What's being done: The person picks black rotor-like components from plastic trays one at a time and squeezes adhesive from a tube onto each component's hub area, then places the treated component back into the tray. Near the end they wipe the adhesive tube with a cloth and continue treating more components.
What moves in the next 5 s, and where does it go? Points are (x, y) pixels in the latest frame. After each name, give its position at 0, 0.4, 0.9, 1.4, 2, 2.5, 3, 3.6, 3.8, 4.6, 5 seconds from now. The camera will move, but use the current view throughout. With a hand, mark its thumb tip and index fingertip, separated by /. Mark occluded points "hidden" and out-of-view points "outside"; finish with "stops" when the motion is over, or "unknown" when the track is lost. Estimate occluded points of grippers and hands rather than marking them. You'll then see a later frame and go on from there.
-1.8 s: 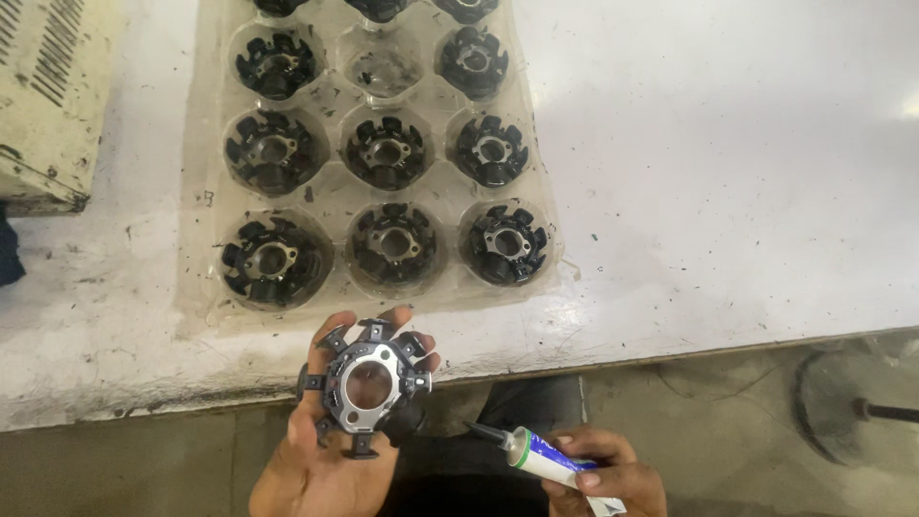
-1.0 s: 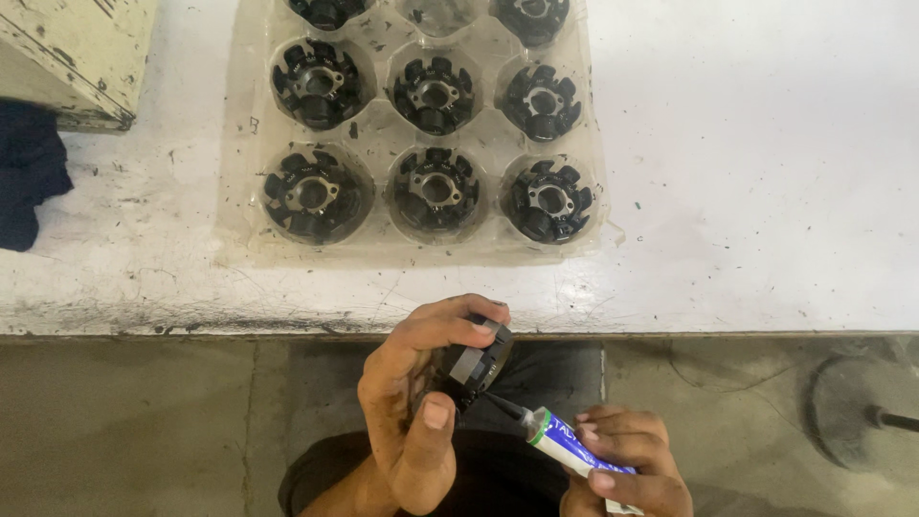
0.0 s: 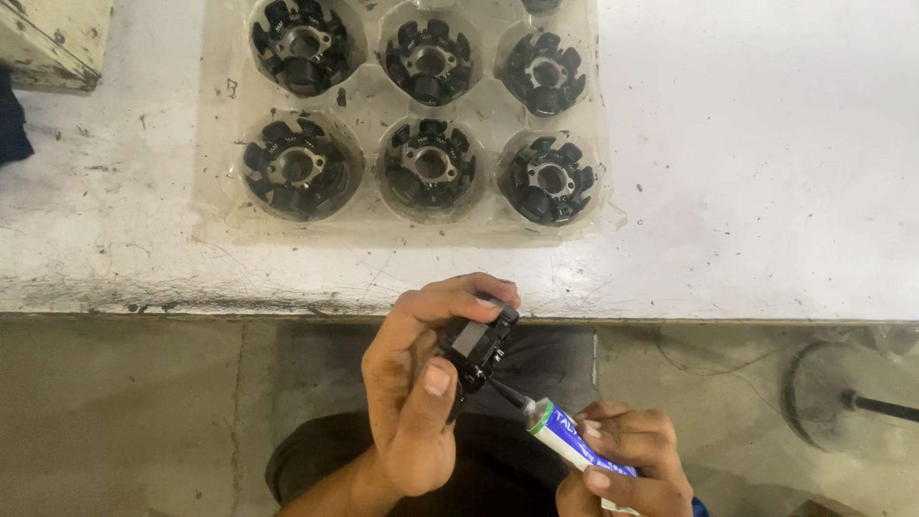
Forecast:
white and blue adhesive tube: (569, 439) (589, 370) (565, 375) (558, 380) (645, 396) (588, 385) (614, 400) (621, 383) (598, 420) (560, 440) (556, 434)
black rotor component: (474, 352) (452, 290) (446, 297) (443, 302) (438, 26) outside outside stops
black rotor component: hidden hidden hidden hidden hidden hidden hidden (426, 287) (447, 344) (456, 366) (462, 351)
left hand: (438, 359)/(482, 308) (388, 261)/(450, 237) (387, 269)/(450, 243) (383, 272)/(445, 251) (352, 9)/(398, 13) outside outside (411, 323)/(387, 191) (418, 388)/(388, 266) (460, 380)/(496, 318) (452, 358)/(493, 309)
right hand: (567, 440)/(593, 465) (591, 372)/(635, 397) (581, 376)/(601, 400) (567, 379)/(595, 404) (642, 418)/(681, 420) (580, 390)/(612, 401) (610, 410)/(642, 408) (620, 395)/(657, 394) (599, 428)/(634, 423) (550, 452)/(580, 461) (554, 438)/(581, 458)

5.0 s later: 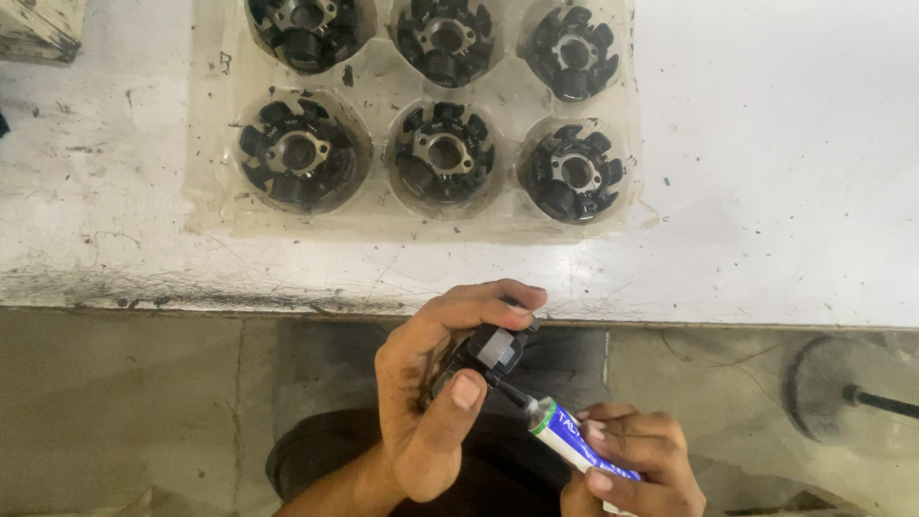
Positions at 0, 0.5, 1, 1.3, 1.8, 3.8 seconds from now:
white and blue adhesive tube: (572, 439) (574, 439) (598, 439) (585, 433) (584, 431) (663, 311)
black rotor component: (481, 359) (470, 346) (455, 350) (466, 348) (467, 342) hidden
left hand: (473, 372)/(515, 315) (456, 362)/(496, 306) (401, 352)/(450, 285) (412, 335)/(465, 283) (415, 323)/(468, 284) outside
right hand: (569, 443)/(598, 467) (570, 441)/(600, 464) (584, 439)/(626, 456) (572, 440)/(615, 458) (581, 431)/(620, 459) (664, 321)/(695, 327)

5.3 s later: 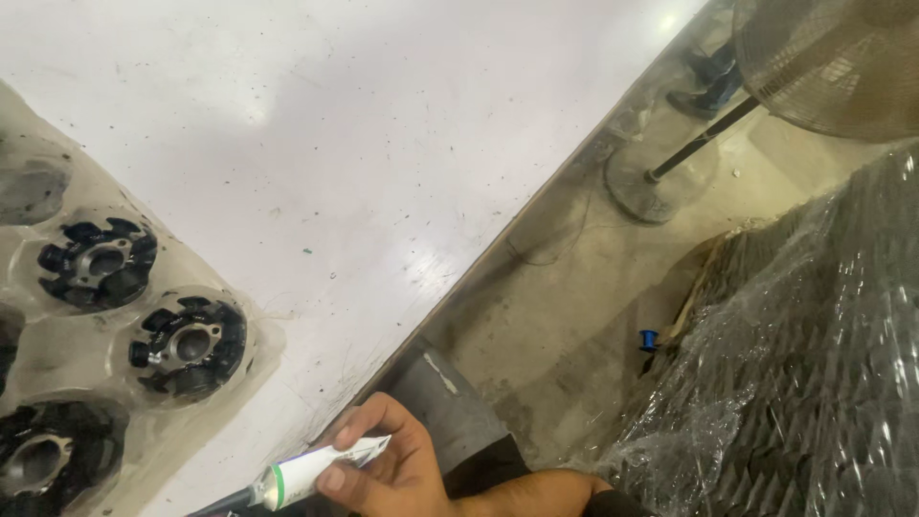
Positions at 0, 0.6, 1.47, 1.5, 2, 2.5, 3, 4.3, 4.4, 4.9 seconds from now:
white and blue adhesive tube: (310, 471) outside (404, 516) outside (396, 499) (428, 493) (423, 488) (427, 474) (431, 470) (426, 476)
left hand: (216, 417)/(195, 421) (175, 453)/(150, 463) (184, 516)/(176, 504) outside/(184, 509) outside outside/(235, 512) outside/(238, 492) outside/(237, 469) stops
right hand: (334, 473)/(352, 445) outside/(331, 504) (405, 512)/outside (405, 516)/outside (403, 506)/(429, 483) (437, 488)/(452, 489) (439, 485)/(438, 499) (443, 475)/(438, 492) stops

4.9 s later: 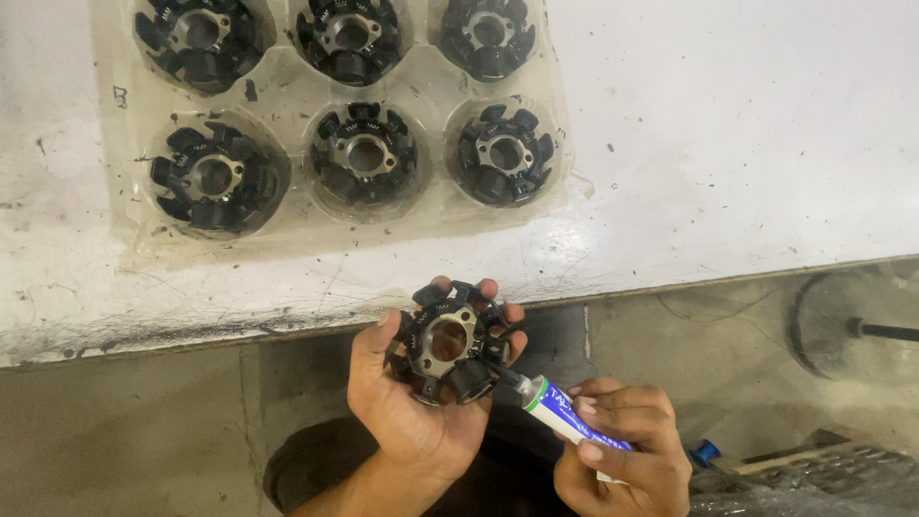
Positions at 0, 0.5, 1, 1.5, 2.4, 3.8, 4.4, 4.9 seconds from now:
white and blue adhesive tube: (566, 415) (619, 260) (583, 273) (580, 281) (585, 294) (554, 398) (556, 401) (570, 391)
black rotor component: (449, 340) (438, 140) outside stops
black rotor component: outside outside outside outside (529, 308) (432, 349) (432, 338) (437, 318)
left hand: (385, 314)/(450, 283) (367, 99)/(416, 83) outside unknown
right hand: (571, 429)/(585, 439) (614, 270)/(644, 279) (573, 277)/(604, 285) (572, 285)/(599, 291) (588, 314)/(614, 304) (543, 401)/(574, 419) (558, 399)/(581, 422) (561, 388)/(603, 409)

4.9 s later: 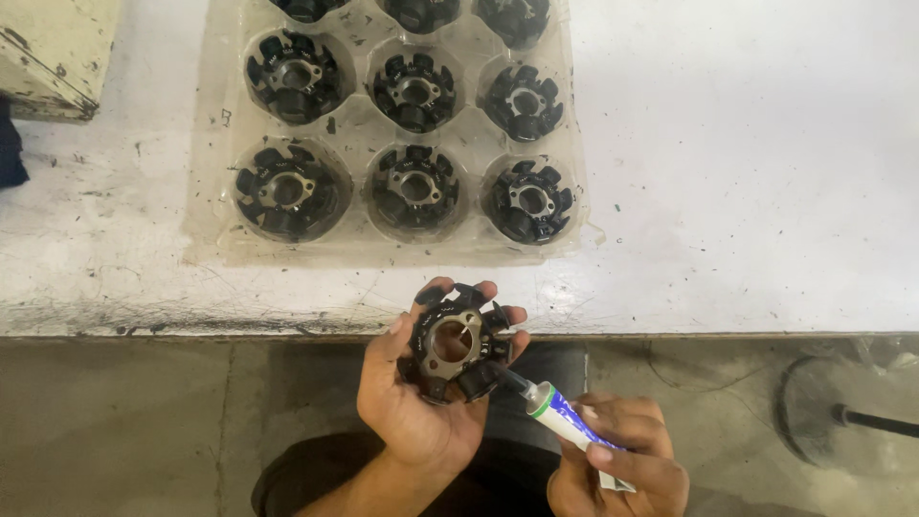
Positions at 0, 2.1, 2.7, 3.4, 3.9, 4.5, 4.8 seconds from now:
white and blue adhesive tube: (569, 422) (593, 315) (592, 318) (619, 284) (629, 305) (397, 324) (384, 321)
black rotor component: (454, 340) hidden hidden outside stops
dark blue cloth: (10, 146) (10, 146) (10, 146) (10, 146) outside (253, 301) (295, 300)
right hand: (560, 421)/(599, 439) (588, 320)/(615, 327) (587, 323)/(613, 328) (615, 283)/(639, 300) (631, 311)/(652, 317) (404, 336)/(427, 321) (385, 330)/(402, 313)

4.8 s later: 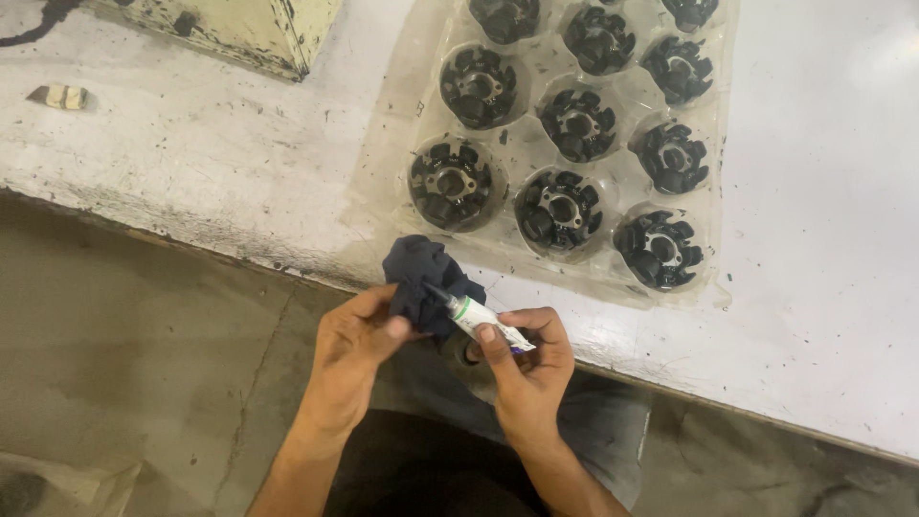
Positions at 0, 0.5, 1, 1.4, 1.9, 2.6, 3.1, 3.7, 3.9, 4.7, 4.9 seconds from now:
white and blue adhesive tube: (484, 323) (467, 351) (451, 369) (460, 380) (460, 383) (471, 376) (480, 394) (477, 393) (474, 399) stops
dark blue cloth: (428, 281) (425, 304) (409, 349) (417, 378) (415, 383) (425, 369) (448, 352) (444, 352) (441, 348) (456, 356) (441, 345)
left hand: (403, 326)/(411, 299) (412, 336)/(400, 298) (417, 355)/(412, 337) (418, 377)/(409, 368) (421, 379)/(416, 370) (443, 360)/(431, 355) (457, 351)/(453, 345) (456, 356)/(454, 352) (453, 353)/(452, 351) (465, 362)/(462, 353) (454, 351)/(454, 342)
right hand: (484, 331)/(503, 321) (468, 357)/(480, 344) (447, 374)/(465, 357) (479, 390)/(491, 371) (500, 382)/(504, 365) (490, 390)/(503, 350) (479, 425)/(470, 400) (479, 410)/(470, 422) (491, 405)/(482, 420) (462, 431)/(458, 430) (492, 401)/(481, 422)

